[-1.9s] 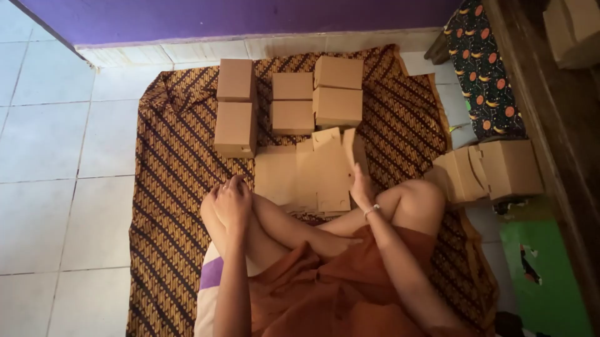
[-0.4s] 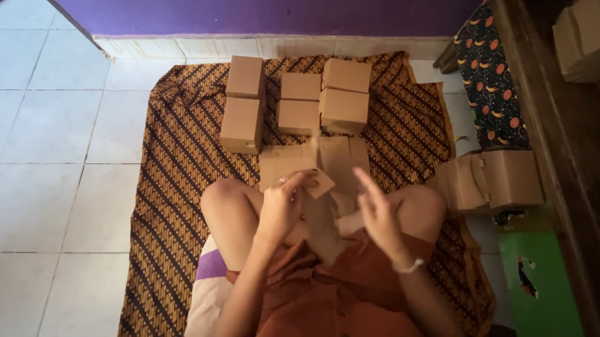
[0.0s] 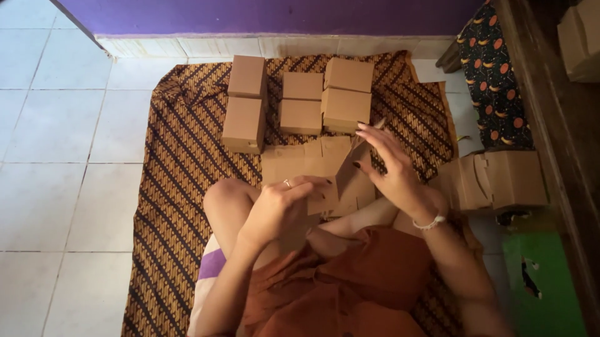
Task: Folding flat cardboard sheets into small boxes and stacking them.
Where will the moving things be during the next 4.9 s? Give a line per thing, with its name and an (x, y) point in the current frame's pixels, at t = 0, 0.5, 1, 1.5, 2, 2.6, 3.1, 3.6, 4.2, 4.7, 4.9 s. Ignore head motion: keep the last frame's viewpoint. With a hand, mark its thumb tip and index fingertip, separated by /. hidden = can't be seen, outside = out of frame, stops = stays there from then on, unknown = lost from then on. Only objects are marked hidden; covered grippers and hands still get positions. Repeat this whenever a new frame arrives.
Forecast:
brown cardboard box blank: (336, 185) (328, 177) (332, 173) (331, 159) (330, 163) (329, 165) (329, 164) (329, 164) stops
left hand: (306, 195)/(321, 192) (283, 158)/(296, 143) (306, 162)/(304, 158) (338, 176)/(333, 166) (345, 179)/(341, 169) (344, 180)/(339, 170) stops
right hand: (356, 160)/(357, 129) (371, 159)/(372, 161) (371, 162)/(372, 165) (372, 154)/(373, 155) (366, 165)/(367, 165) (362, 165)/(364, 165) (359, 166)/(361, 166) (361, 164)/(364, 165) (360, 167)/(362, 167) (353, 171)/(364, 174) (353, 169)/(364, 171)

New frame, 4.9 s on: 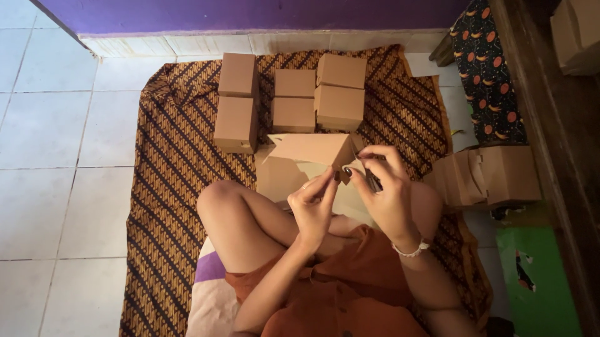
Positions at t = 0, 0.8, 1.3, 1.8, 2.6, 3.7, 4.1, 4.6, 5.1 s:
brown cardboard box blank: (327, 162) (327, 164) (327, 164) (325, 164) (321, 158) (328, 164) (324, 162) (328, 158) (347, 161)
left hand: (334, 180)/(330, 167) (339, 183)/(336, 171) (340, 183)/(335, 170) (342, 182)/(338, 169) (340, 181)/(339, 169) (345, 182)/(341, 166) (339, 185)/(338, 164) (343, 184)/(343, 160) (302, 177)/(318, 166)
right hand: (347, 168)/(358, 169) (348, 165)/(354, 165) (346, 169)/(355, 171) (353, 169)/(358, 172) (355, 173)/(363, 175) (359, 177)/(364, 180) (349, 176)/(349, 172) (356, 176)/(361, 169) (400, 172)/(415, 146)

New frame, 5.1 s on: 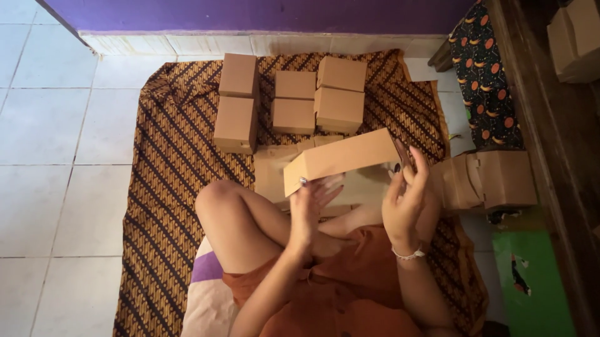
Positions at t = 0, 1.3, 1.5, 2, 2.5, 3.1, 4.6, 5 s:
brown cardboard box blank: (349, 164) (324, 186) (330, 182) (336, 176) (326, 177) (321, 177) (323, 170) (322, 170)
left hand: (304, 179)/(320, 168) (356, 208)/(356, 198) (357, 199)/(361, 201) (347, 185)/(358, 196) (346, 180)/(354, 182) (342, 174)/(348, 181) (336, 171)/(341, 176) (347, 177)/(346, 175)
right hand: (401, 175)/(416, 149) (332, 186)/(338, 182) (342, 163)/(343, 165) (349, 146)/(361, 149) (352, 165)/(361, 163) (355, 171)/(364, 169) (360, 181)/(363, 179) (355, 175)/(342, 159)

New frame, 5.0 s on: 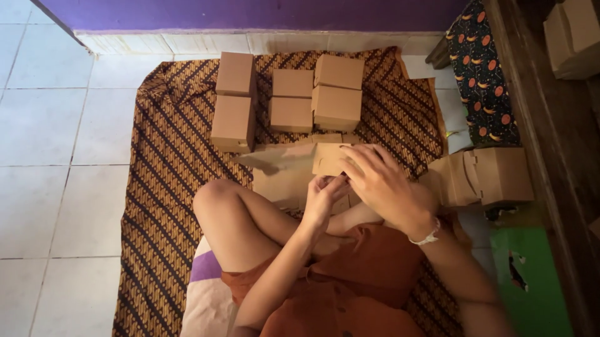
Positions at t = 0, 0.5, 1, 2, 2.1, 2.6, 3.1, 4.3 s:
brown cardboard box blank: (319, 168) (319, 178) (344, 172) (322, 174) (322, 167) (323, 177) (319, 181) (317, 179)
left hand: (344, 175)/(343, 174) (342, 181)/(336, 166) (292, 158)/(314, 170) (312, 168)/(314, 170) (318, 167)/(320, 166) (343, 175)/(351, 166) (340, 175)/(345, 161) (286, 189)/(293, 178)
right hand: (352, 173)/(339, 158) (344, 163)/(338, 159) (350, 168)/(348, 168) (360, 159)/(357, 157) (361, 153)/(357, 152) (348, 151)/(346, 152) (348, 155)/(345, 155) (349, 158)/(348, 157)

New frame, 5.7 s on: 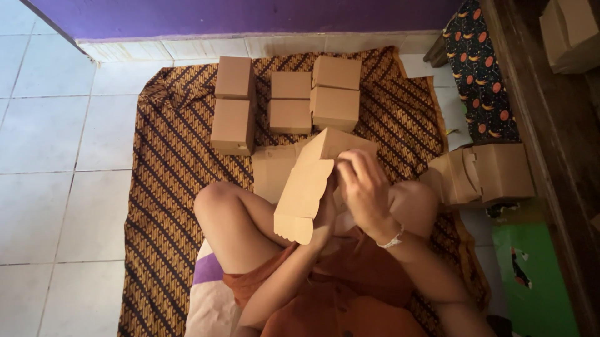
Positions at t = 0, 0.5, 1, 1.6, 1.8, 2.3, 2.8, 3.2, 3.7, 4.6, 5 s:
brown cardboard box blank: (317, 174) (317, 150) (302, 147) (298, 152) (302, 155) (300, 161) (309, 169) (312, 169) (316, 174) (319, 172) (326, 171)
left hand: (327, 174)/(338, 161) (300, 146)/(296, 146) (246, 151)/(256, 151) (257, 160)/(264, 163) (264, 163)/(303, 152) (317, 166)/(312, 159) (315, 167)/(301, 161) (320, 167)/(302, 162) (327, 176)/(323, 165) (332, 187)/(330, 172) (333, 182)/(333, 169)
right hand: (337, 161)/(340, 164) (343, 175)/(328, 164) (352, 178)/(381, 120) (329, 178)/(346, 131) (329, 173)/(345, 133) (336, 180)/(343, 147) (361, 172)/(341, 163) (356, 176)/(338, 177) (337, 179)/(338, 165) (346, 167)/(343, 163) (345, 166)/(347, 167)

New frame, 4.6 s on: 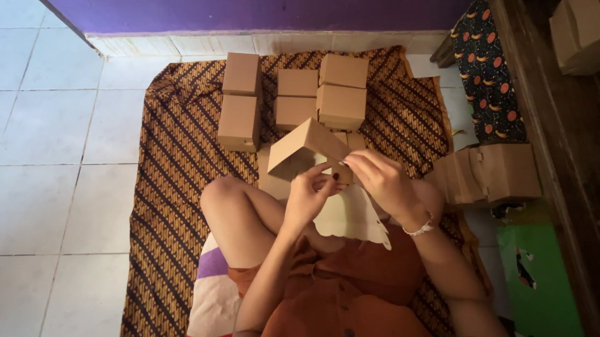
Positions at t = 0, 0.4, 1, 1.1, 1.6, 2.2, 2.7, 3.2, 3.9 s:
brown cardboard box blank: (321, 167) (327, 166) (328, 164) (328, 164) (330, 165) (330, 164) (328, 162) (324, 156) (300, 150)
left hand: (333, 182)/(332, 167) (334, 178)/(335, 165) (331, 175)/(333, 169) (332, 174)/(333, 169) (332, 177)/(334, 174) (330, 176)/(332, 174) (333, 173)/(333, 170) (341, 178)/(338, 171) (318, 157)/(315, 158)
right hand: (347, 162)/(344, 158) (346, 160)/(348, 162) (346, 167)/(347, 166) (347, 169)/(348, 167) (350, 174)/(350, 172) (350, 171)/(355, 173) (347, 170)/(356, 174) (350, 172)/(351, 170) (364, 181)/(356, 163)

